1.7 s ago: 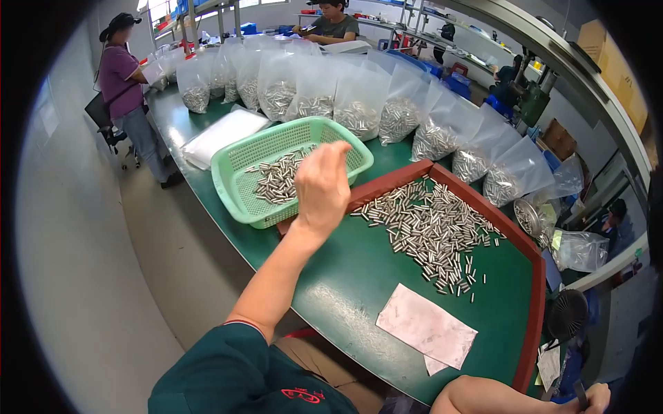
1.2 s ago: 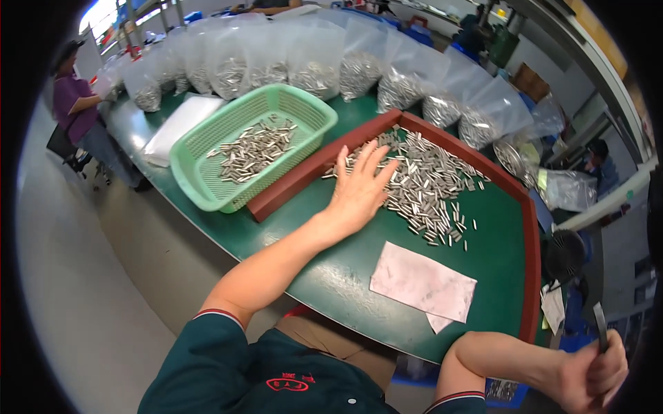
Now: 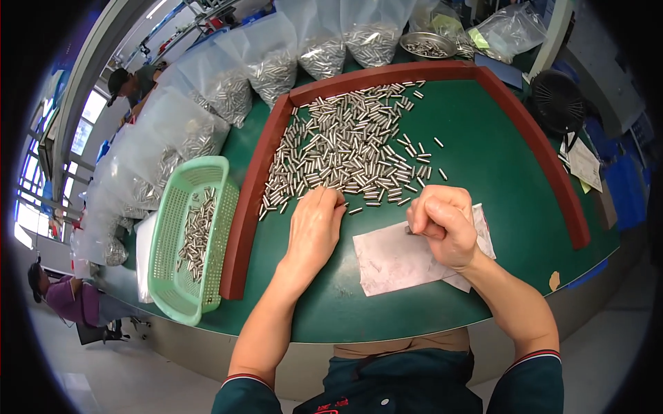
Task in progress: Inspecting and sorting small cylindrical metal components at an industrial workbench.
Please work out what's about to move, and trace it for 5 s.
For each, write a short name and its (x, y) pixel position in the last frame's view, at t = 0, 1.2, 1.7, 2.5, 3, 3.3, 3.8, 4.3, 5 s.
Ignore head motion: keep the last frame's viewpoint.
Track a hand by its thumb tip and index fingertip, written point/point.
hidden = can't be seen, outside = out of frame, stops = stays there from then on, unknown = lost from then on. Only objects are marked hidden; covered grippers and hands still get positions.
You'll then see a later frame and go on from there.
flat metal scraper blade: (410, 230) (407, 239) (405, 240) (405, 238) (405, 239) (407, 238) (398, 240) stops
small metal cylinder: hidden (382, 242) (381, 243) (361, 220) hidden hidden hidden hidden hidden
left hand: (338, 208)/(336, 202) (375, 247)/(374, 244) (376, 248)/(374, 245) (354, 214)/(367, 215) (342, 206)/(338, 197) (364, 230)/(360, 226) (374, 246)/(368, 244) (372, 241)/(367, 238) (330, 201)/(327, 203)
right hand: (426, 208)/(419, 232) (423, 195)/(437, 232) (433, 182)/(436, 230) (432, 184)/(435, 232) (428, 181)/(434, 229) (430, 182)/(437, 228) stops

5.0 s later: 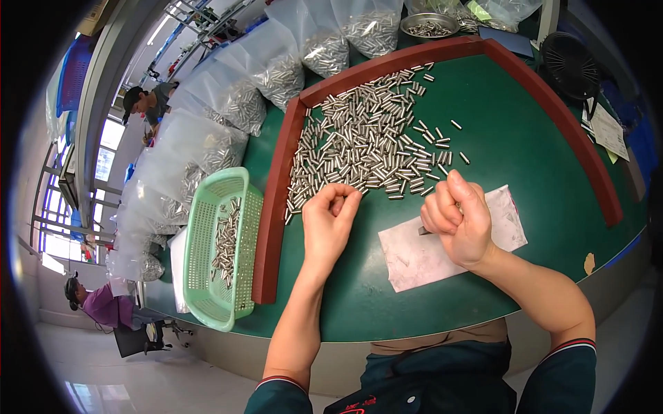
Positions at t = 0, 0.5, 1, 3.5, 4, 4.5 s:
left hand: (353, 198)/(350, 201) (360, 202)/(356, 199) (367, 202)/(374, 201) (354, 194)/(357, 192) (352, 197)/(357, 193) (353, 195)/(366, 190)

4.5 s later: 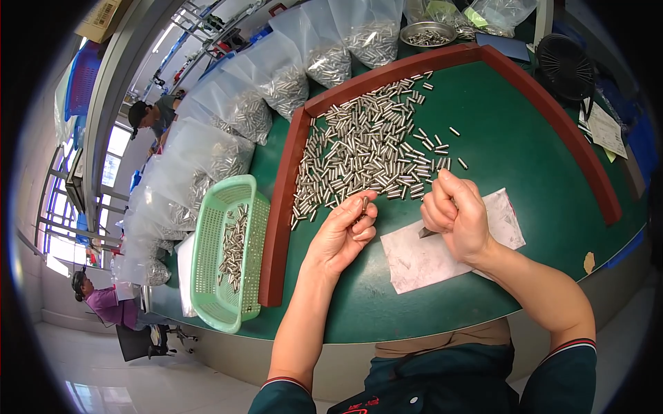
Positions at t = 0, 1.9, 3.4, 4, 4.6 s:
small metal cylinder: hidden (384, 211) (412, 245) hidden hidden
left hand: (355, 200)/(369, 195) (378, 208)/(389, 213) (406, 249)/(396, 250) (392, 236)/(385, 241) (399, 234)/(393, 223)
right hand: (441, 170)/(455, 213) (441, 168)/(456, 211) (439, 187)/(452, 235) (433, 188)/(446, 227) (433, 181)/(448, 225)

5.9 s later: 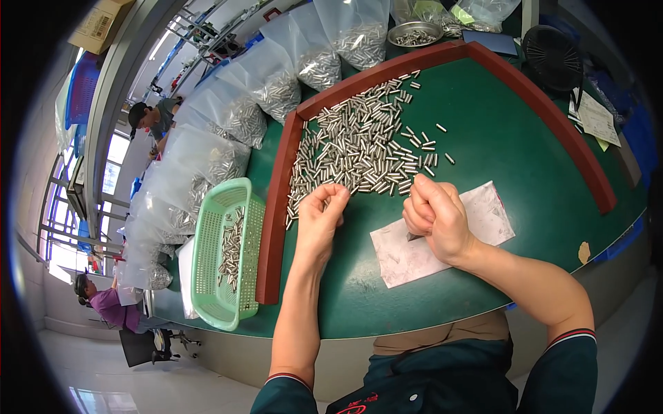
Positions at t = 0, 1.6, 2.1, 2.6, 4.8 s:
left hand: (341, 192)/(342, 197) (350, 188)/(344, 187) (355, 196)/(345, 190) (345, 198)/(337, 197) (392, 238)/(386, 232)

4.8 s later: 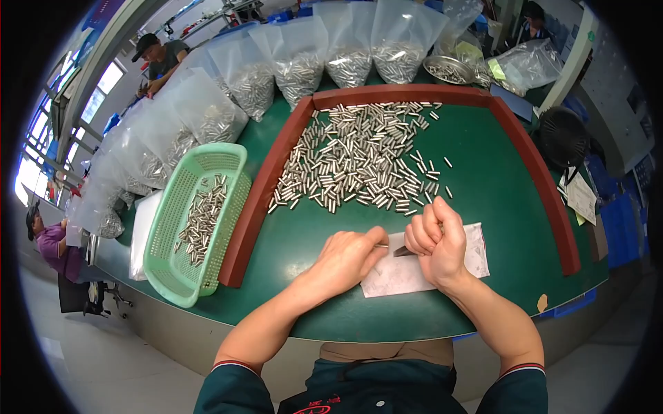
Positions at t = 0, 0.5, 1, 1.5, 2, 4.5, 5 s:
flat metal scraper blade: (403, 252) (397, 245) (395, 245) (388, 246) (393, 246) hidden (394, 246)
small metal cylinder: (382, 245) (381, 248) (381, 248) (382, 246) (337, 180) hidden hidden
left hand: (382, 250)/(377, 243) (376, 252)/(368, 247) (376, 252)/(368, 248) (376, 249)/(368, 247) (335, 189)/(338, 199) (201, 189)/(192, 183) (346, 196)/(344, 192)
right hand: (437, 197)/(439, 237) (441, 203)/(437, 245) (438, 202)/(436, 243) (408, 208)/(412, 247) (431, 201)/(430, 240) unknown

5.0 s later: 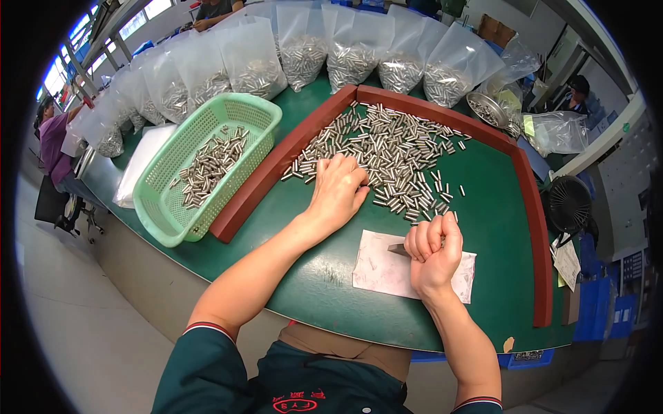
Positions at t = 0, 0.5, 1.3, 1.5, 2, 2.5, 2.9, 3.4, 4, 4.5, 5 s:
flat metal scraper blade: (398, 249) (399, 253) (395, 253) (395, 251) (404, 253) (407, 250) (418, 243) (426, 240) (418, 245) (411, 249) (410, 246)
small metal cylinder: hidden hidden (351, 171) (347, 166) (475, 141) hidden hidden hidden hidden hidden hidden
left hand: (362, 190)/(361, 186) (358, 189)/(357, 188) (344, 165)/(347, 171) (338, 166)/(337, 167) (468, 128)/(469, 129) (475, 97)/(475, 96) (446, 141)/(442, 137) (405, 177)/(400, 135) (405, 209)/(399, 170) (361, 191)/(355, 185) (367, 211)/(369, 205)
right hand: (448, 212)/(436, 249) (440, 214)/(429, 250) (431, 219)/(424, 256) (430, 221)/(422, 257) (349, 302)/(373, 303) (352, 291)/(374, 294) (363, 286)/(385, 289) (374, 277)/(392, 283) (400, 267)/(415, 276) (455, 219)/(443, 254) (448, 220)/(438, 255)

